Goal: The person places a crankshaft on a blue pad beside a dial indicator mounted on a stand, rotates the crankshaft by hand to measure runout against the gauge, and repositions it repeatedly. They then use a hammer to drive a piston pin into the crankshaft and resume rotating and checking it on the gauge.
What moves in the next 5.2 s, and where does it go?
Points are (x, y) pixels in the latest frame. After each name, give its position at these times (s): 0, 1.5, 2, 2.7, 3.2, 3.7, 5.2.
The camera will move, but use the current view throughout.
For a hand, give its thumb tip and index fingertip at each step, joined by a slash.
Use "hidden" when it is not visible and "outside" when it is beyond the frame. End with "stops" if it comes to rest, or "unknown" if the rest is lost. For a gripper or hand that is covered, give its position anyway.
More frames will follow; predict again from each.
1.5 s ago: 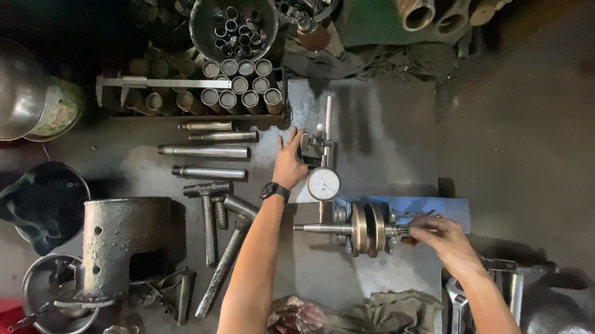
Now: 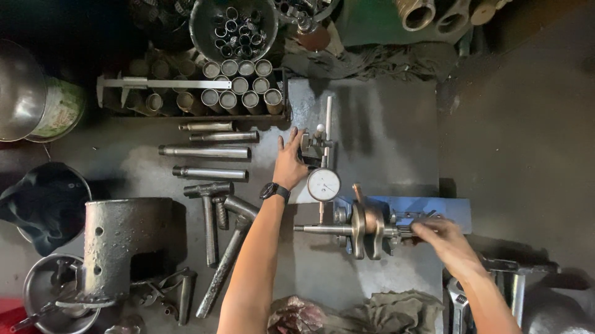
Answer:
left hand: (308, 161)/(303, 129) (347, 253)/(335, 220) (346, 254)/(334, 220) (346, 255)/(335, 221) (347, 258)/(333, 219) (348, 256)/(333, 220) (322, 230)/(327, 225)
right hand: (415, 230)/(411, 229) (412, 237)/(410, 229) (415, 233)/(415, 228) (421, 226)/(413, 224) (412, 237)/(407, 218) (416, 227)/(414, 224) (414, 227)/(411, 216)

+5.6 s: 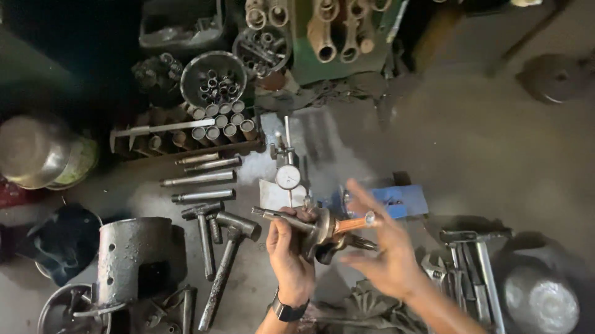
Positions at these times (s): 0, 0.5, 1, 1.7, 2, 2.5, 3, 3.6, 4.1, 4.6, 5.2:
steel crankshaft with copper connecting rod: (325, 235) (351, 264) (534, 281) (552, 277) (467, 304) (335, 233) (325, 226) stops
left hand: (278, 220)/(293, 214) (318, 228)/(336, 232) (416, 259)/(414, 225) (377, 261)/(379, 237) (405, 285)/(406, 268) (303, 244)/(298, 231) (297, 236)/(297, 231) (307, 240)/(301, 223) stops
right hand: (341, 253)/(351, 206) (376, 252)/(354, 229) (505, 277)/(542, 272) (527, 280)/(571, 268) outside/(485, 256) (374, 239)/(375, 220) (357, 227)/(357, 214) (366, 213)/(367, 220) (365, 221)/(365, 223) (369, 216)/(364, 216) (364, 229)/(361, 218)

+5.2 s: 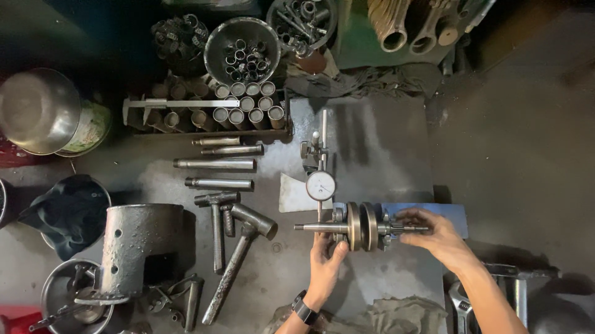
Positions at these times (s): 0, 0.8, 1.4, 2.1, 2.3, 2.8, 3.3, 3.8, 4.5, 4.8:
steel crankshaft with copper connecting rod: (362, 227) (359, 224) (367, 217) (380, 272) (377, 255) (374, 227) (376, 229) (386, 246) stops
dial indicator on stand: (320, 169) (320, 169) (320, 169) (320, 169) (320, 169) (320, 169) (320, 169) (331, 182) (319, 182) (318, 181)
left hand: (345, 244)/(336, 221) (344, 241)/(336, 221) (305, 251)/(300, 235) (330, 233)/(363, 233) (320, 236)/(327, 212) (333, 235)/(334, 237) (319, 240)/(318, 219) (318, 180)/(310, 146) (310, 175)/(301, 143) (311, 173)/(300, 144)
right hand: (402, 237)/(399, 223) (400, 236)/(400, 218) (365, 229)/(366, 212) (445, 304)/(444, 276) (416, 292)/(415, 280) (415, 236)/(416, 221) (415, 240)/(414, 224) (436, 239)/(428, 234) stops

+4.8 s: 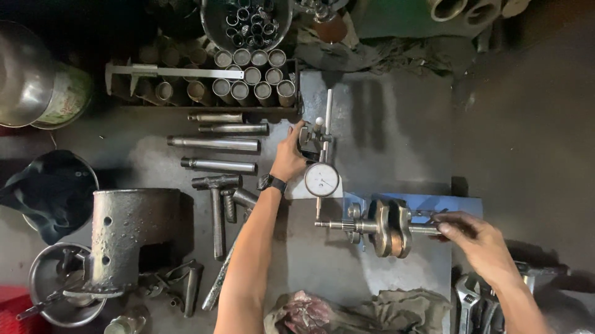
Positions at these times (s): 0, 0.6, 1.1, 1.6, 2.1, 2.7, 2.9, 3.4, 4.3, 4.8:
left hand: (314, 152)/(304, 121) (312, 155)/(303, 123) (310, 166)/(300, 152) (313, 151)/(327, 152) (330, 146)/(333, 156) (333, 148)/(334, 157) (330, 149)/(337, 156) (300, 156)/(312, 156) (303, 156)/(303, 124) (305, 157)/(305, 124)

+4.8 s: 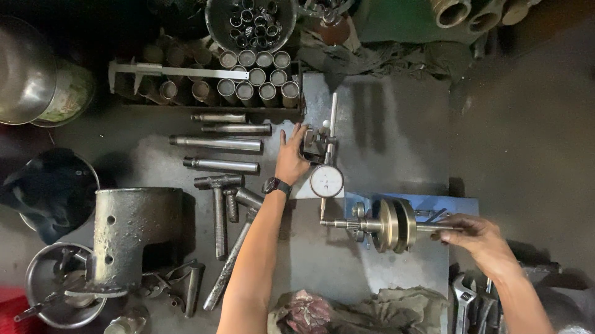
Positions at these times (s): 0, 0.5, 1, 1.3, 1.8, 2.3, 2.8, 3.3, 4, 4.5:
left hand: (305, 157)/(306, 125) (303, 156)/(305, 123) (303, 156)/(304, 123) (303, 156)/(305, 123) (305, 155)/(303, 124) (310, 164)/(297, 125) (333, 271)/(333, 262) (336, 282)/(337, 275) stops
right hand: (444, 234)/(441, 224) (444, 231)/(440, 225) (451, 218)/(442, 231) (447, 230)/(445, 222) (450, 225)/(447, 221) (444, 232)/(442, 222) (442, 223)/(430, 227) (432, 239)/(430, 227) (436, 238)/(434, 227) (435, 228)/(429, 232)

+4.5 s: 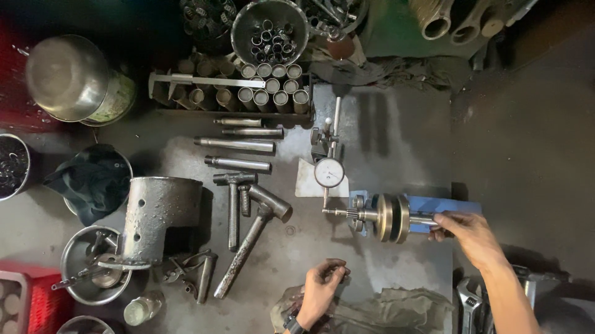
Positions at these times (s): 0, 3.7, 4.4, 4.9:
steel crankshaft with copper connecting rod: (391, 218) outside (107, 318) (106, 312)
right hand: (437, 219)/(432, 224) outside (196, 293)/(199, 284) (152, 231)/(147, 219)

